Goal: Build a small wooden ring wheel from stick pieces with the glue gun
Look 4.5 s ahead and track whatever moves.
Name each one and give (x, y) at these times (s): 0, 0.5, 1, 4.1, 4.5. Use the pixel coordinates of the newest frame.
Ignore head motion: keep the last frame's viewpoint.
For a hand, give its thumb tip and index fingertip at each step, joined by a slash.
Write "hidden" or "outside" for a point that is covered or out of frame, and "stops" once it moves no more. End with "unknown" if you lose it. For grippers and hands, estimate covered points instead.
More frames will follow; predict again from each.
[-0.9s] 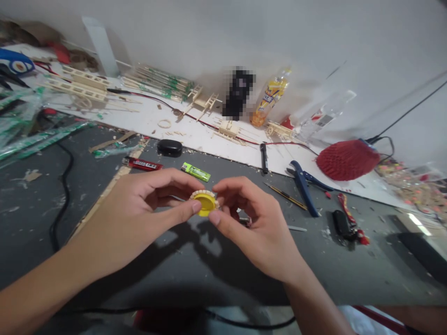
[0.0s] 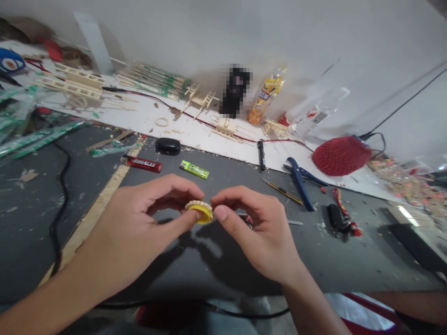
yellow cap with wooden ring: (200, 212) (198, 211) (192, 210) (174, 201) (174, 201)
blue cutter: (300, 182) (300, 182) (300, 182) (354, 221) (368, 222)
left hand: (201, 207)/(202, 204) (203, 204)/(199, 205) (197, 198)/(194, 202) (64, 245)/(68, 203) (72, 205)/(81, 190)
right hand: (209, 209)/(206, 213) (278, 206)/(276, 207) (296, 208)/(289, 209) (317, 231)/(316, 249) (326, 232)/(318, 242)

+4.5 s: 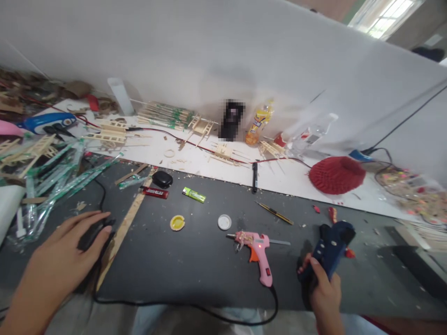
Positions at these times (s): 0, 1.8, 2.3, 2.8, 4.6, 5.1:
blue cutter: (330, 251) hidden hidden (322, 248) (312, 270) (312, 270)
wooden chopstick: hidden hidden hidden hidden (278, 226) (205, 249)
wooden chopstick: hidden hidden hidden hidden (277, 228) (206, 252)
left hand: (107, 228)/(112, 215) (179, 131)/(178, 124) (175, 125)/(174, 118) (167, 103)/(162, 92) unknown

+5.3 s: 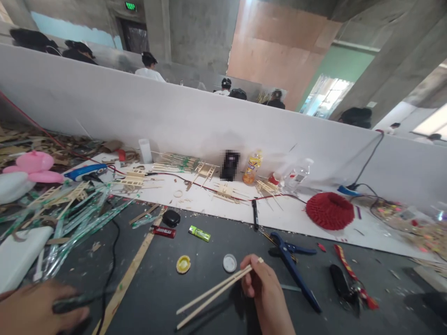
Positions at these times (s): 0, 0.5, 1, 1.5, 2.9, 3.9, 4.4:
blue cutter: (292, 265) (292, 265) (292, 265) (292, 265) (260, 303) (255, 290) (259, 298)
wooden chopstick: (217, 287) (198, 278) (169, 253) (146, 234) stops
wooden chopstick: (217, 294) (201, 279) (180, 267) (122, 286) (179, 318) (176, 310) (231, 284)
right hand: (250, 250)/(239, 268) (212, 244)/(203, 259) (203, 212)/(198, 230) (235, 237)/(236, 231) (247, 328)/outside (241, 302)/outside (241, 332)/(229, 323)

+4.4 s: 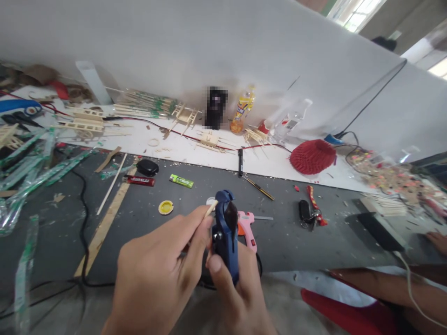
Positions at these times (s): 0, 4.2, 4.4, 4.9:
blue cutter: (226, 237) (214, 256) stops
right hand: (212, 257)/(205, 249) (214, 279)/(223, 287) (214, 277)/(223, 285) (221, 282)/(226, 289)

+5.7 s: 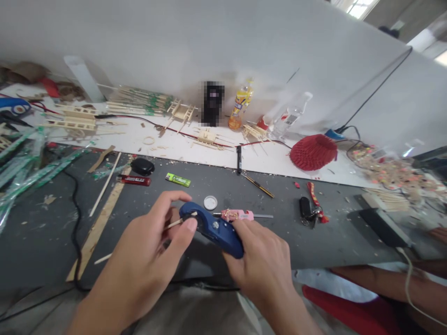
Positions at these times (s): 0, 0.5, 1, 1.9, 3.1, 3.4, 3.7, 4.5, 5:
blue cutter: (213, 230) (214, 213) (209, 207) (214, 198) (247, 184) (248, 192) (238, 207) (228, 221) (225, 223)
wooden chopstick: (143, 240) (131, 239) hidden hidden (169, 214) (182, 199) (179, 223) (181, 225) (147, 240)
left hand: (190, 216)/(190, 206) (194, 200)/(191, 198) (191, 198)/(191, 197) (197, 189)/(193, 187) (198, 187)/(194, 184) (201, 189)/(199, 194) (206, 204)/(211, 218) (202, 208)/(205, 222) (196, 210)/(208, 220)
right hand: (230, 240)/(226, 232) (239, 225)/(236, 225) (236, 218)/(233, 215) (235, 208)/(239, 207) (259, 194)/(262, 196) (251, 201)/(256, 207) (241, 220)/(248, 225) (230, 234)/(228, 235) (222, 237)/(220, 233)

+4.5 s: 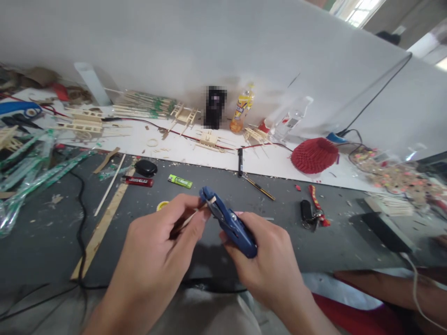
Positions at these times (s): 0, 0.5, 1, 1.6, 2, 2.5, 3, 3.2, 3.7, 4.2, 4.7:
blue cutter: (229, 222) (225, 225) (226, 223) (221, 219) (217, 207) (206, 196) (217, 194) (217, 191) (229, 186) (222, 219) (223, 227)
wooden chopstick: (183, 225) (151, 238) (150, 237) (132, 247) (140, 242) hidden hidden hidden (175, 202) (176, 221) (139, 234)
left hand: (203, 208)/(206, 223) (198, 211)/(209, 220) (197, 214)/(207, 210) (207, 197)/(196, 217) (202, 192)/(192, 208) (199, 185)/(189, 184) (195, 196)/(189, 190) (192, 202)/(186, 196) (185, 195)/(187, 206) (194, 204)/(190, 231) (191, 213)/(189, 236)
right hand: (231, 235)/(229, 236) (223, 238)/(221, 235) (221, 237)/(220, 235) (228, 234)/(228, 235) (228, 222)/(230, 226) (219, 211)/(223, 212) (233, 203)/(235, 199) (232, 197)/(232, 188) (232, 196)/(234, 188) (216, 234)/(223, 238) (224, 239)/(226, 241)

